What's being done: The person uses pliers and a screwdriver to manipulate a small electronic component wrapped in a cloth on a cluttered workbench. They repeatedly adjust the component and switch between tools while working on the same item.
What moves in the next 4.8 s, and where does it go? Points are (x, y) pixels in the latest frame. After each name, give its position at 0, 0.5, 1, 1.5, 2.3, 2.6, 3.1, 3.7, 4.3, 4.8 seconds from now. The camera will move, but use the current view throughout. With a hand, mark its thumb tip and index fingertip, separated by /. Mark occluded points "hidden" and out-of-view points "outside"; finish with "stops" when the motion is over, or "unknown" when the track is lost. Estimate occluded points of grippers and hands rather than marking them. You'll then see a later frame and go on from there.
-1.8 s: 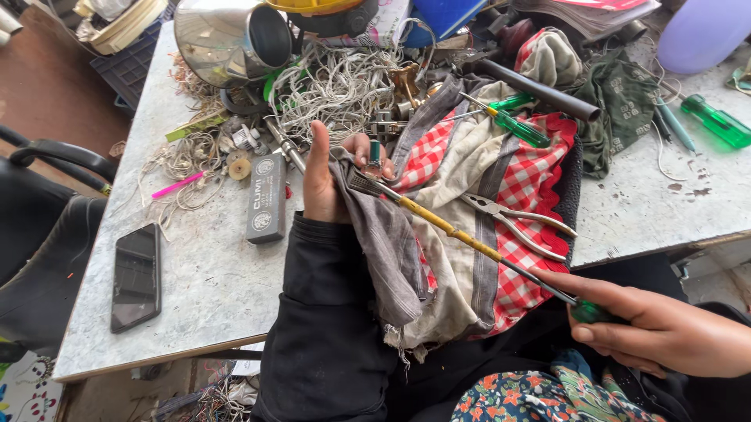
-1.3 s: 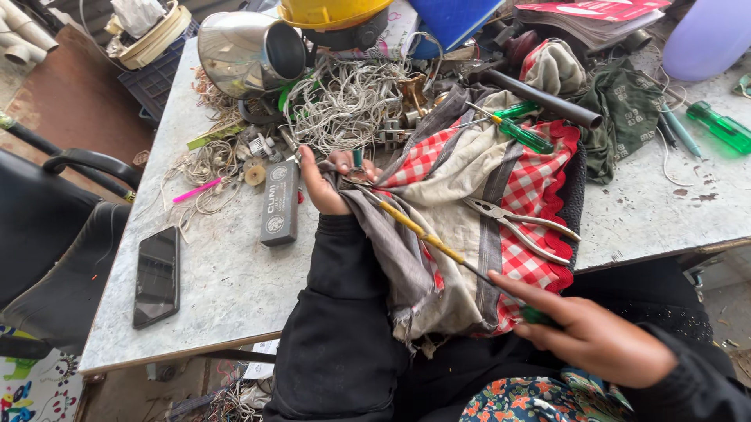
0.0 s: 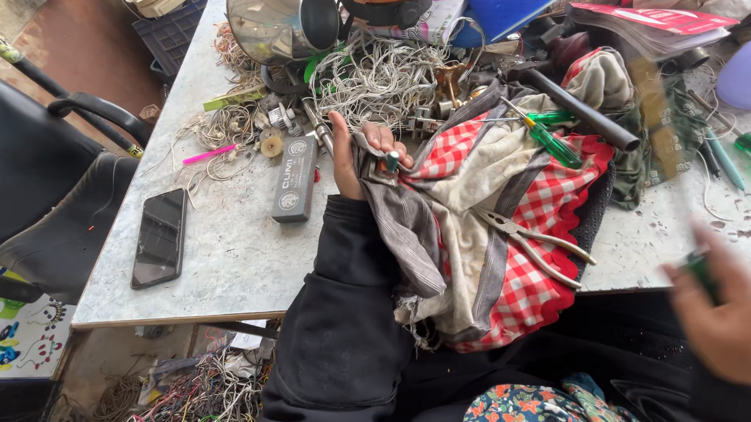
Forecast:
long screwdriver with green handle and yellow-sleeved shaft: (675, 176) (662, 145) (657, 142) stops
metal long-nose pliers: (528, 239) (528, 239) (519, 245) (518, 237) (434, 187) (437, 194) (441, 191) (445, 189) (434, 190) (437, 180)
small electronic component with teal capacitor: (387, 169) (398, 187) (405, 215) (398, 187) (377, 184) (378, 191) (369, 176) (377, 171) (366, 179) (359, 181)
grey, cream and red checkered cloth: (472, 220) (474, 228) (473, 235) (471, 235) (462, 239) (459, 246) (457, 241) (463, 244) (465, 255) (458, 252)
left hand: (322, 107)/(371, 141) (332, 126)/(381, 163) (354, 130)/(390, 183) (335, 136)/(382, 160) (315, 159)/(379, 174) (315, 160)/(374, 179) (336, 144)/(381, 162) (346, 147)/(359, 157) (312, 161)/(338, 166) (312, 162)/(335, 161)
right hand: (648, 276)/(671, 241) (657, 206)/(664, 184) (532, 255)/(524, 233) (528, 254)/(525, 228) (466, 198)/(438, 176) (469, 205)/(442, 184) (464, 206)/(435, 174) (467, 205)/(442, 175) (446, 226)/(434, 169) (461, 202)/(433, 159)

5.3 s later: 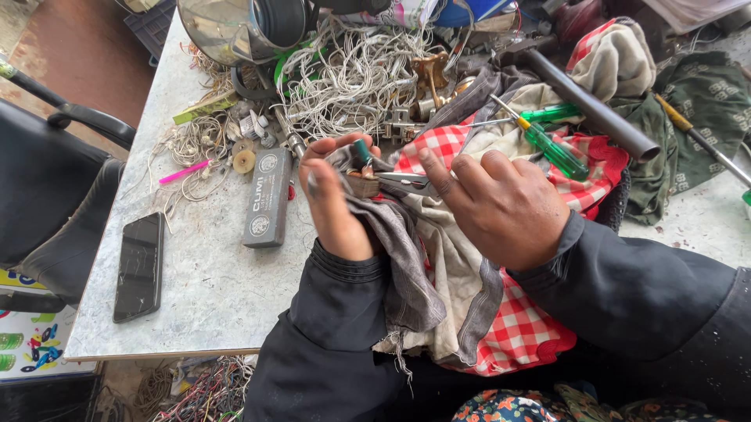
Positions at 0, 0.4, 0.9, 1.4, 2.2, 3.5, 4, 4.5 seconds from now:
metal long-nose pliers: (425, 188) (441, 181) (446, 207) (448, 165) (464, 196) (488, 181) (528, 172) (528, 172)
small electronic component with teal capacitor: (363, 173) (379, 154) (384, 166) (378, 153) (410, 179) (386, 191) (391, 209) (392, 235)
grey, cream and red checkered cloth: (455, 252) (459, 247) (462, 258) (461, 245) (470, 250) (464, 251) (465, 277) (465, 285)
left hand: (317, 165)/(331, 145) (408, 163)/(359, 145) (393, 184)/(373, 158) (390, 163)/(369, 149) (415, 203)/(401, 173) (357, 187)/(370, 153) (358, 184)/(373, 177) (378, 203)/(400, 151)
right hand: (463, 200)/(426, 149) (463, 197)/(451, 163) (462, 230)/(439, 201) (464, 181)/(445, 145) (485, 209)/(476, 194) (471, 198)/(473, 170) (442, 238)/(428, 210) (435, 248)/(421, 215)

